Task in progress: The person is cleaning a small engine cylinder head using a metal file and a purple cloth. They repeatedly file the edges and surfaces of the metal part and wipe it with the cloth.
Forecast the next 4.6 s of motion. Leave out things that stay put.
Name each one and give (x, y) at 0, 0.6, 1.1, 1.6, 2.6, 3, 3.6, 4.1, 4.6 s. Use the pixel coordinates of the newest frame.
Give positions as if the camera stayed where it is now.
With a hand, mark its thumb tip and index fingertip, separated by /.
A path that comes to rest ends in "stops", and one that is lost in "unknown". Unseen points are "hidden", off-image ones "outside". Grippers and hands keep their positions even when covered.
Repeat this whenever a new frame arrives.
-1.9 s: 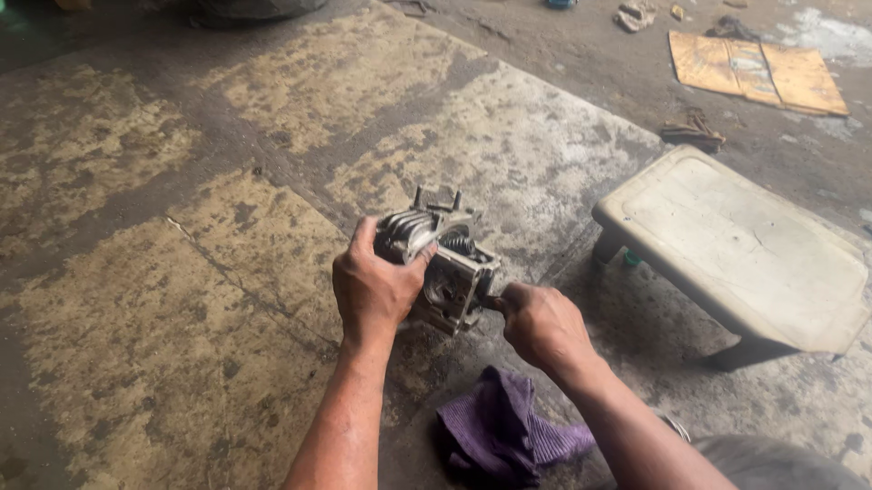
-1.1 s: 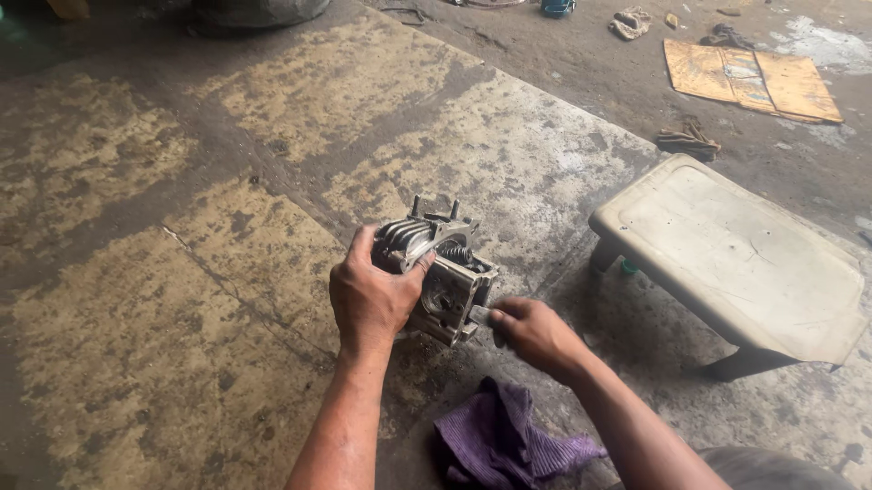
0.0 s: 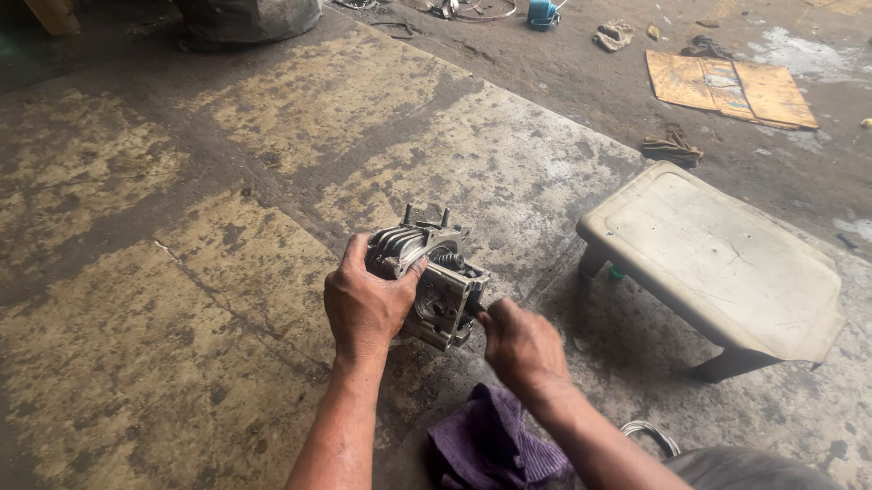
right hand: (481, 316)/(486, 322) (479, 315)/(476, 316) (478, 317)/(477, 324) (474, 320)/(472, 323) (487, 309)/(485, 318) (487, 313)/(482, 320) (490, 306)/(484, 311) (493, 312)/(486, 317) (492, 325)/(492, 338)

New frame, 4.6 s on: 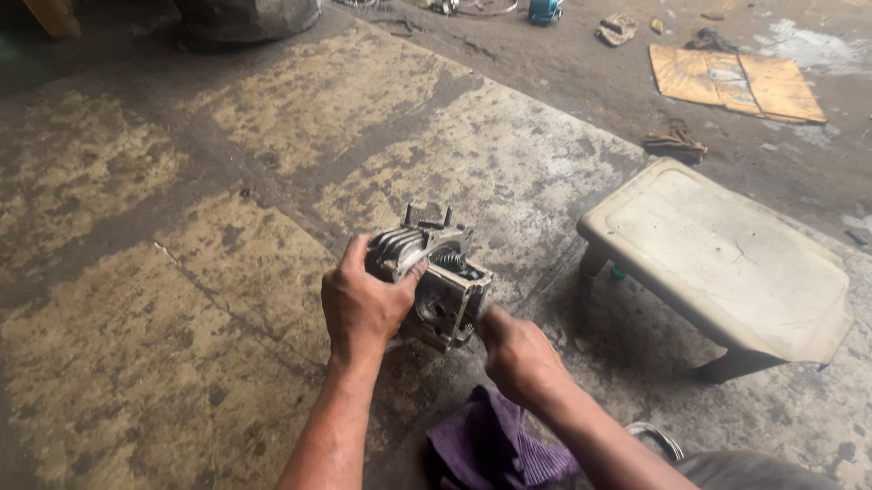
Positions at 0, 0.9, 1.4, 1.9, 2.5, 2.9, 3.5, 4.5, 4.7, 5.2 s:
engine cylinder head: (431, 283) (433, 278) (421, 300) (440, 288) (460, 287) (456, 282) stops
metal file: (480, 318) (484, 299) (486, 322) (491, 304) (502, 305) (495, 302) (498, 303) (487, 321) (484, 316) (488, 322)
left hand: (420, 260)/(387, 252) (423, 257)/(388, 247) (414, 274)/(372, 258) (440, 258)/(401, 212) (479, 251)/(435, 198) (472, 238)/(437, 210) (473, 238)/(435, 203) (474, 242)/(440, 206) stops
right hand: (493, 325)/(493, 339) (495, 305)/(489, 319) (504, 330)/(495, 323) (506, 302)/(499, 312) (511, 317)/(504, 316) (513, 308)/(502, 318) (517, 309)/(510, 317) (508, 322)/(508, 332) (503, 332)/(493, 325) (497, 349)/(489, 351)

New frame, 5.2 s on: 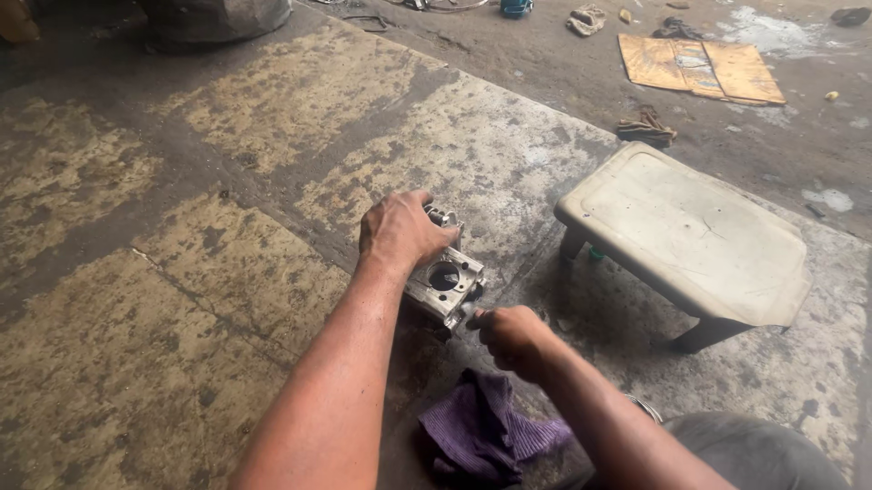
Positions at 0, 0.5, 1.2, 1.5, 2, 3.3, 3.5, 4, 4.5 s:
metal file: (473, 313) (471, 310) (470, 318) (474, 314) (480, 298) (490, 323) (474, 310) (472, 322) (478, 308)
right hand: (483, 339)/(475, 341) (464, 314)/(470, 338) (467, 314)/(470, 338) (464, 313)/(466, 332) (494, 315)/(491, 326) (498, 325)/(503, 338) (482, 318)/(487, 326) (480, 326)/(478, 335) (467, 332)/(478, 329)

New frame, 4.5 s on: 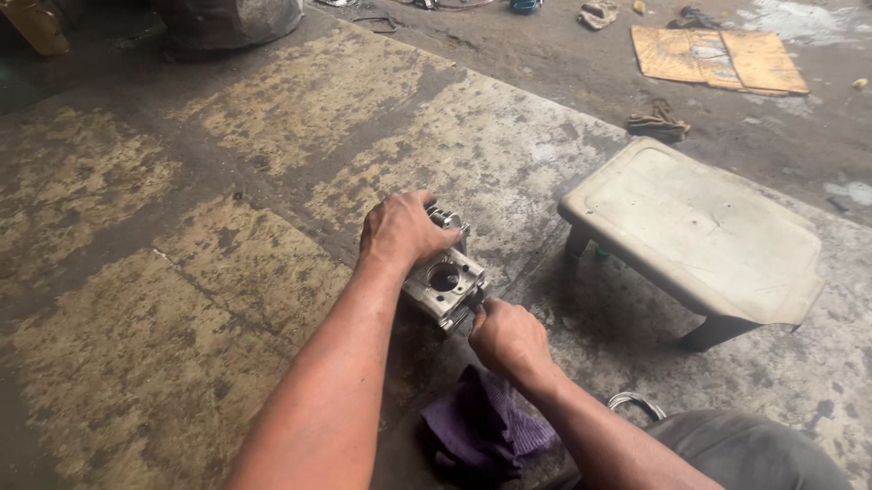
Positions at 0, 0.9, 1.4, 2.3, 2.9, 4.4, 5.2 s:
metal file: (478, 304) (473, 308) (465, 326) (479, 301) stops
right hand: (467, 328)/(479, 325) (471, 320)/(472, 331) (470, 329)/(474, 335) (484, 302)/(493, 317) (482, 312)/(493, 331) (488, 311)/(489, 316) (497, 305)/(496, 314)

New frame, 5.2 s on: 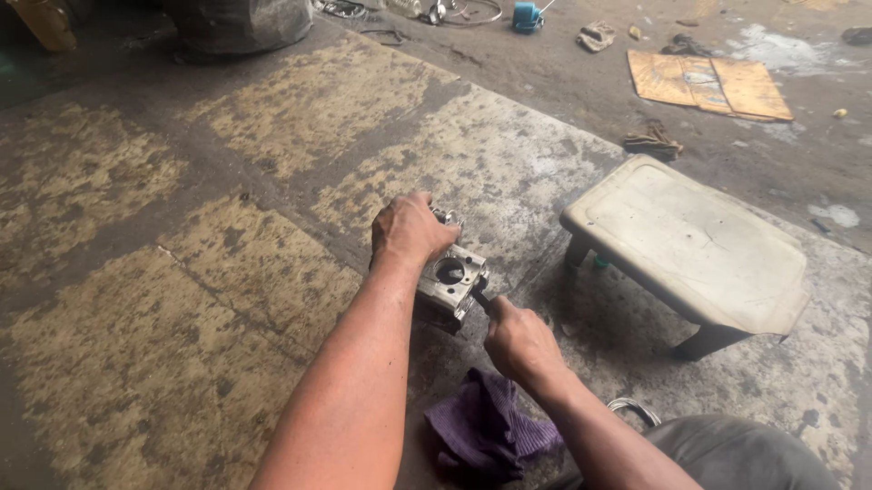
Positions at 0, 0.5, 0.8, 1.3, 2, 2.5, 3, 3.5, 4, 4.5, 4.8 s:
metal file: (482, 301) (478, 295) (486, 292) (483, 293) (480, 301) (479, 300) (478, 299) (486, 337) (463, 329) (472, 318) (468, 322)
right hand: (500, 310)/(499, 319) (493, 305)/(489, 307) (496, 292)/(497, 310) (496, 306)/(497, 306) (485, 302)/(488, 316) (483, 311)/(486, 326) (487, 306)/(494, 319) (494, 347)/(489, 351) (471, 337)/(473, 345) (481, 324)/(479, 338) (472, 325)/(476, 339)

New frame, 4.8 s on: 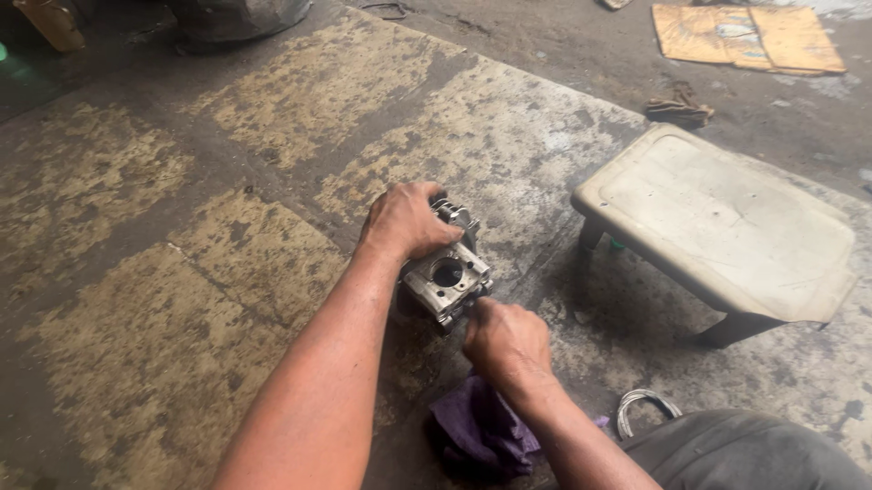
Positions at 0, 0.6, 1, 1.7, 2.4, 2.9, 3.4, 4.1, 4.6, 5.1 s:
engine cylinder head: (441, 267) (443, 261) (443, 262) (436, 263) (434, 263) (427, 262) (405, 262) (411, 258) stops
metal file: (473, 310) (458, 350) (469, 323) (457, 317) (455, 314) (475, 319) (495, 279) (482, 277) (461, 279) (460, 275)
left hand: (459, 233)/(438, 193) (457, 229)/(438, 190) (458, 230)/(436, 188) (459, 236)/(444, 188) (457, 235)/(444, 190) (446, 233)/(438, 188) (391, 232)/(368, 204) (412, 229)/(382, 189) (415, 225)/(384, 183) (417, 221)/(381, 178)
right hand: (476, 313)/(481, 327) (467, 348)/(463, 347) (473, 318)/(479, 313) (460, 320)/(464, 320) (456, 317)/(462, 310) (489, 320)/(482, 306) (519, 274)/(515, 266) (499, 282)/(492, 277) (477, 303)/(460, 283) (470, 298)/(457, 283)

